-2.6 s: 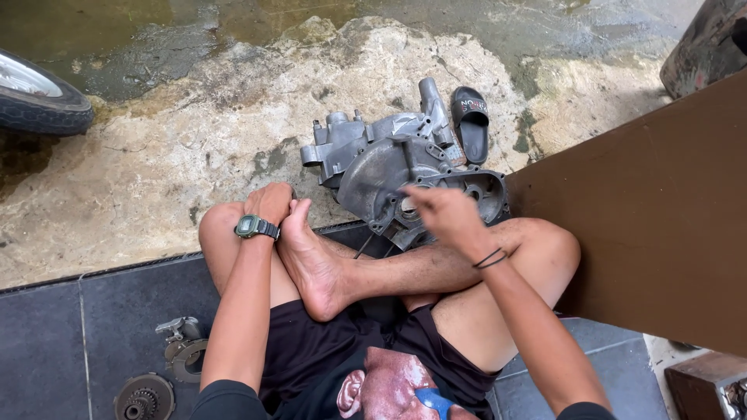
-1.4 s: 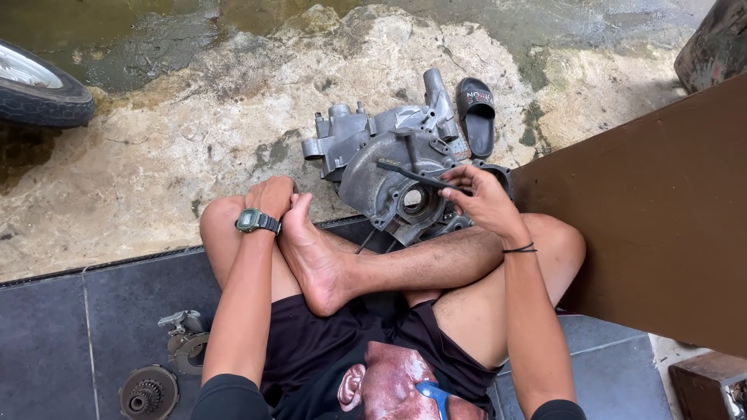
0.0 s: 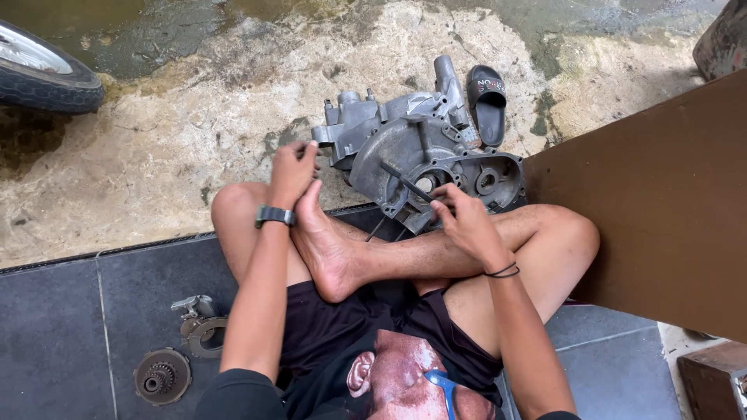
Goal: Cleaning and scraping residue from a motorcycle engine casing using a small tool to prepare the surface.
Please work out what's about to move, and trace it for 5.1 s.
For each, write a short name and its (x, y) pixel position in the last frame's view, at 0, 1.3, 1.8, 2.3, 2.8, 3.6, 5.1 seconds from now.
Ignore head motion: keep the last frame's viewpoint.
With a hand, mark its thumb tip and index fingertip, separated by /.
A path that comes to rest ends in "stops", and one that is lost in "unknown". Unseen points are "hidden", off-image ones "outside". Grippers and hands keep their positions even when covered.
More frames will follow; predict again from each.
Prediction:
small black brush: (413, 187) (421, 194) (421, 173) (430, 177) (408, 184) (440, 155) (434, 178)
left hand: (315, 146)/(320, 157) (317, 151)/(325, 177) stops
right hand: (436, 202)/(432, 198) (425, 204)/(432, 208) (427, 190)/(431, 196) (432, 192)/(437, 201) (413, 199)/(421, 211) (448, 169)/(455, 185) (435, 187)/(444, 196)

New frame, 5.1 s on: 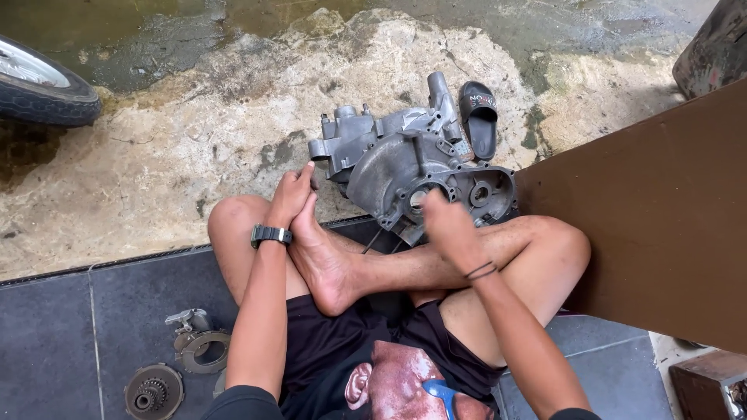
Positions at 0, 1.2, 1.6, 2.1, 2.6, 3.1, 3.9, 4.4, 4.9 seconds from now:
small black brush: (423, 192) (391, 214) (411, 197) (402, 208) (426, 185) (388, 216) (427, 185) (396, 212) (428, 181)
right hand: (423, 202)/(432, 210) (400, 225)/(414, 231) (419, 208)/(432, 213) (411, 212)/(417, 225) (429, 193)/(438, 206) (397, 225)/(409, 237) (427, 199)/(439, 210) (400, 220)/(413, 233) (432, 192)/(445, 203)

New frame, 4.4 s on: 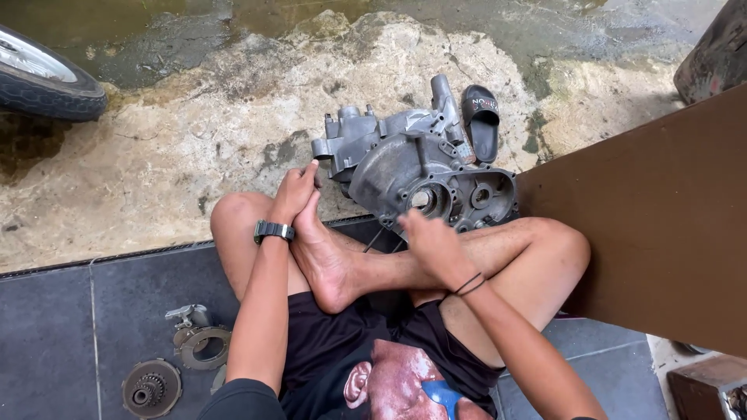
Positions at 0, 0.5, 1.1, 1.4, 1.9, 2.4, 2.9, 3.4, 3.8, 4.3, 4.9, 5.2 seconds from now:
small black brush: (396, 211) (428, 181) (394, 215) (387, 210) (413, 176) (400, 214) (419, 186) (408, 206) (424, 188) (405, 225) (383, 218) (380, 201)
right hand: (399, 219)/(412, 232) (432, 192)/(444, 203) (401, 223)/(415, 233) (400, 220)/(414, 231) (419, 190)/(432, 204) (407, 220)/(418, 231) (422, 196)/(431, 210) (417, 211)/(422, 222) (437, 200)/(451, 216) (419, 239)/(420, 241) (395, 227)/(397, 237) (397, 210)/(398, 223)

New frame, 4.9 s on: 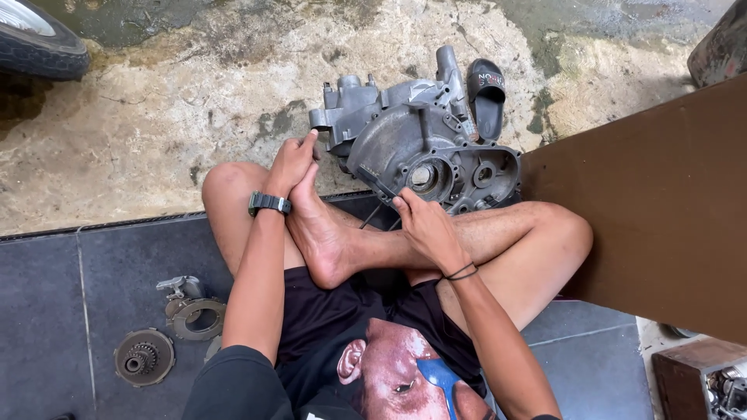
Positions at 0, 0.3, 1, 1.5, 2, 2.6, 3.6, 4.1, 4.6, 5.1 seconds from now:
small black brush: (386, 190) (385, 172) (377, 180) (390, 196) (390, 173) (382, 175) (396, 175) (376, 151) (385, 174) (394, 189)
right hand: (399, 200)/(400, 210) (402, 182)/(402, 196) (390, 187)/(393, 201) (405, 206)/(407, 218) (405, 185)/(407, 200) (395, 185)/(398, 201) (411, 188)/(416, 208) (387, 162)/(391, 185) (395, 184)/(395, 205) (401, 199)/(403, 220)

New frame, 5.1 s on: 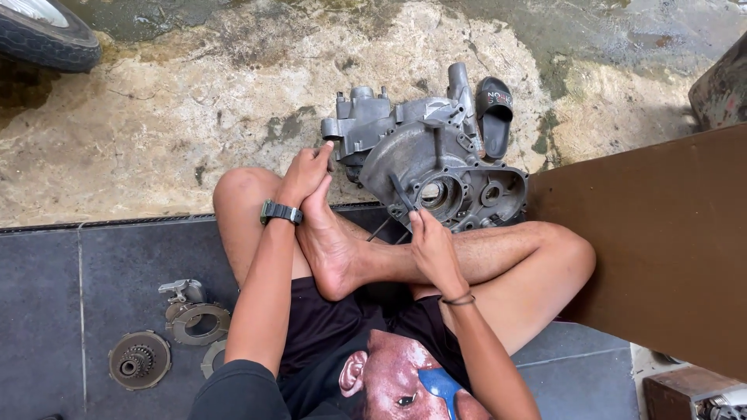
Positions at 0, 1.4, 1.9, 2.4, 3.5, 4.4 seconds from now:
small black brush: (407, 201) (399, 207) (417, 196) (400, 179) (412, 214) (414, 179)
left hand: (329, 147)/(332, 175) (327, 154)/(332, 181) (350, 159)/(336, 178) (354, 166)/(338, 179) (334, 158)/(335, 192) (336, 158)/(338, 191)
right hand: (414, 211)/(414, 232) (409, 219)/(408, 238) (426, 208)/(428, 230) (411, 188)/(410, 207) (419, 224)/(420, 244) (415, 195)/(408, 215)

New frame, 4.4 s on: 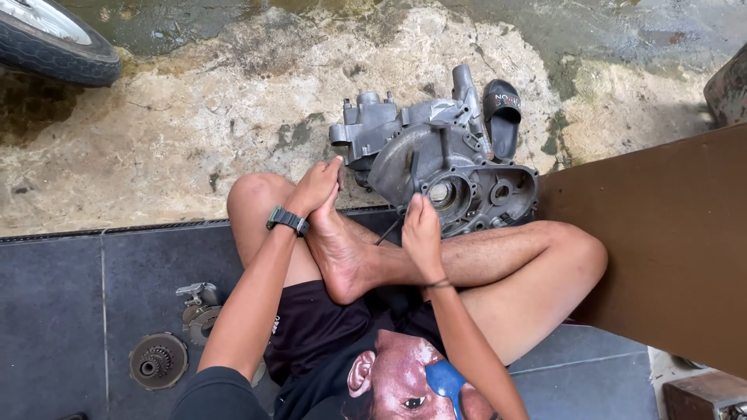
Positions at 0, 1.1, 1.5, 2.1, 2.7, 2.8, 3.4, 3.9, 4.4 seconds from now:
small black brush: (416, 181) (430, 162) (394, 203) (455, 136) (412, 168) (420, 158) (429, 154) (447, 146) (435, 143)
right hand: (417, 196)/(410, 216) (438, 169)/(435, 185) (403, 208)/(407, 215) (415, 143)/(444, 144) (377, 183)/(404, 175) (384, 173)/(415, 165) (394, 166)/(422, 157) (403, 168)/(413, 163) (403, 154)/(421, 152)

